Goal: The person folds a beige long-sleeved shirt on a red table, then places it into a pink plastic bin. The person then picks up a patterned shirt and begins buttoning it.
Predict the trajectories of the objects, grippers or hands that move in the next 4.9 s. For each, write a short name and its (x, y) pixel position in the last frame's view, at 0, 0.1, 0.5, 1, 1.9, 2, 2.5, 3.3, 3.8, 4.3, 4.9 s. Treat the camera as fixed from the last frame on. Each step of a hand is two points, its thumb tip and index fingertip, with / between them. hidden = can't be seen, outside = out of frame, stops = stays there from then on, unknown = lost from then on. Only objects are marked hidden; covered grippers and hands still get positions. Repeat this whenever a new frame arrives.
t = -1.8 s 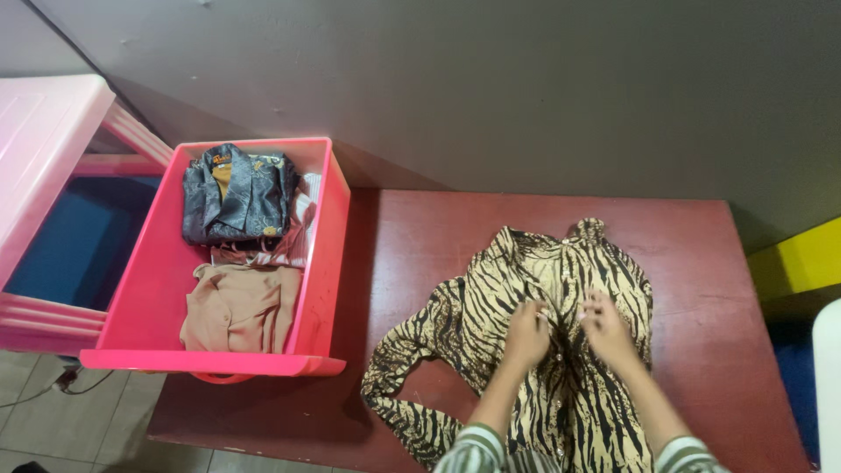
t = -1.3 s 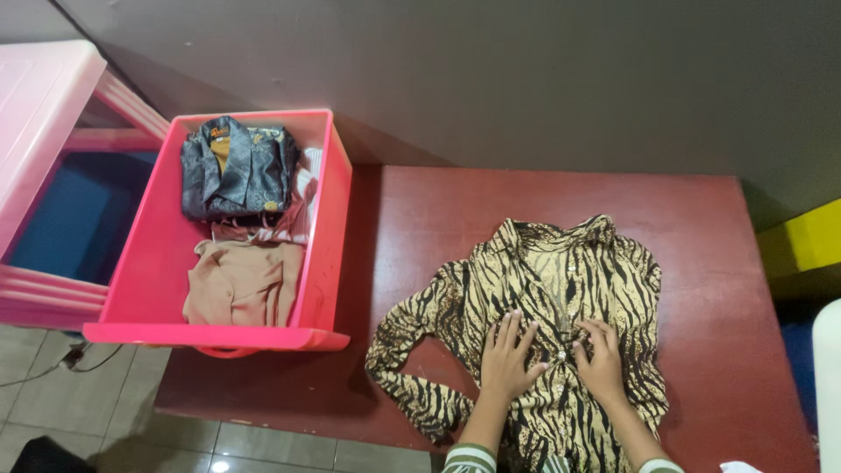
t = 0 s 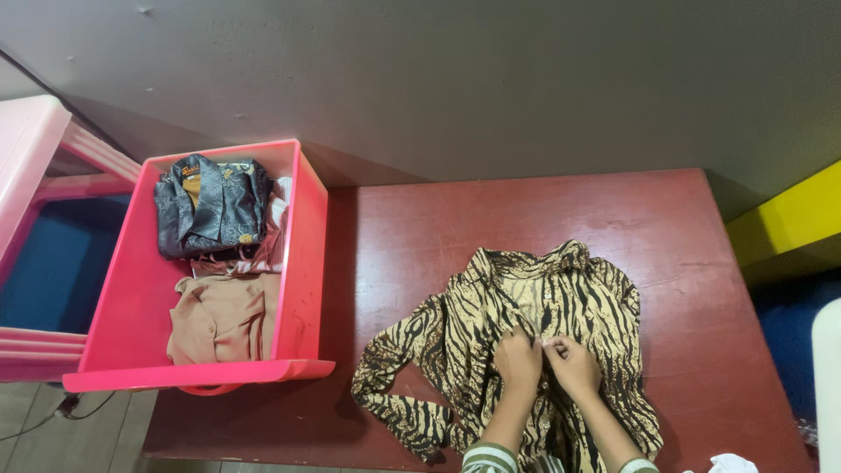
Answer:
left hand: (537, 344)/(521, 340) (533, 342)/(520, 339) (519, 338)/(516, 344) (528, 338)/(534, 334) (536, 346)/(539, 339) (539, 346)/(538, 335) (539, 335)/(518, 325) (519, 313)/(514, 314) (535, 306)/(531, 300) (531, 319)/(530, 315) (539, 319)/(534, 317)
right hand: (546, 347)/(549, 352) (546, 348)/(548, 349) (549, 349)/(549, 350) (547, 347)/(545, 345) (546, 350)/(544, 350) (547, 350)/(548, 347) (551, 363)/(551, 339) (545, 323)/(549, 319) (544, 307)/(544, 305) (542, 322)/(541, 317) (540, 321)/(539, 316)

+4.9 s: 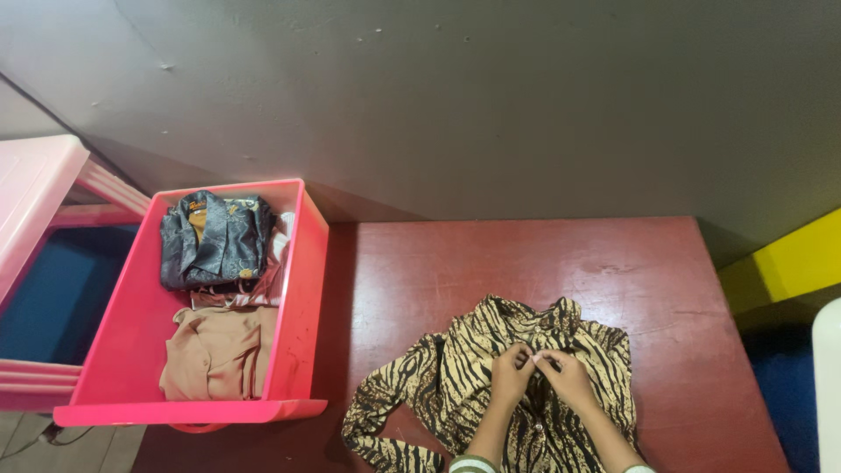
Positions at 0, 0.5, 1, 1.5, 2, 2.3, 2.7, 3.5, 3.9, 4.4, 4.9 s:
tiger-print button-up shirt: (536, 398) (539, 392) (528, 387) (529, 384) (526, 382) (525, 383) (534, 383) (524, 389) (511, 394) (530, 411) (509, 395)
left hand: (535, 358)/(531, 356) (523, 345)/(522, 346) (505, 328)/(502, 326) (518, 324)/(514, 318) (520, 326)/(523, 321) (521, 327)/(523, 322) (524, 332)/(526, 333) (471, 342)/(456, 312) (579, 398)/(591, 381) (544, 408)/(542, 370) (555, 381)/(555, 373)
right hand: (537, 360)/(537, 354) (547, 351)/(547, 347) (534, 333)/(541, 335) (529, 322)/(531, 319) (532, 329)/(530, 324) (529, 331)/(529, 325) (542, 335)/(541, 335) (575, 359)/(588, 337) (604, 359)/(611, 355) (680, 349)/(684, 345) (592, 350)/(583, 337)

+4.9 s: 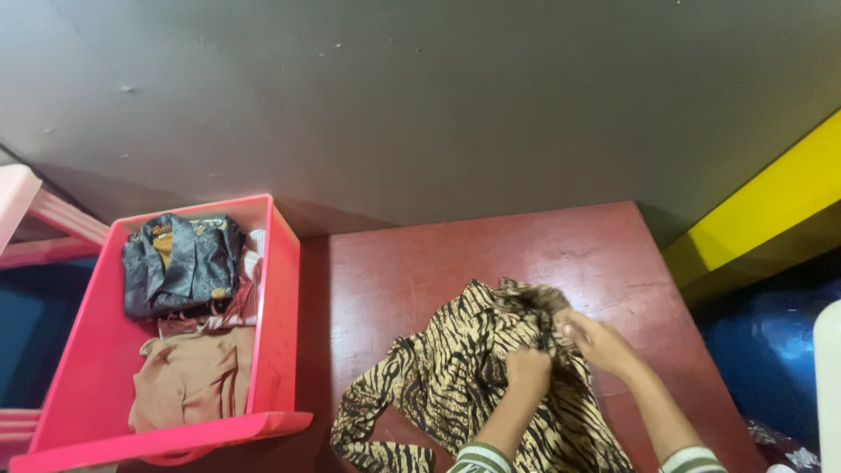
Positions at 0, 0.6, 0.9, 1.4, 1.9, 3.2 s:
tiger-print button-up shirt: (497, 388) (494, 389) (485, 401) (513, 375) (507, 377) (509, 358)
left hand: (538, 368)/(536, 361) (517, 354)/(511, 310) (495, 344)/(478, 318) (414, 279)/(434, 275) (404, 303)/(413, 307) (396, 287)/(391, 292)
right hand: (569, 333)/(559, 321) (565, 407)/(558, 388) (582, 417)/(570, 433) (671, 355)/(664, 338) (667, 328)/(658, 328) (582, 325)/(583, 320)

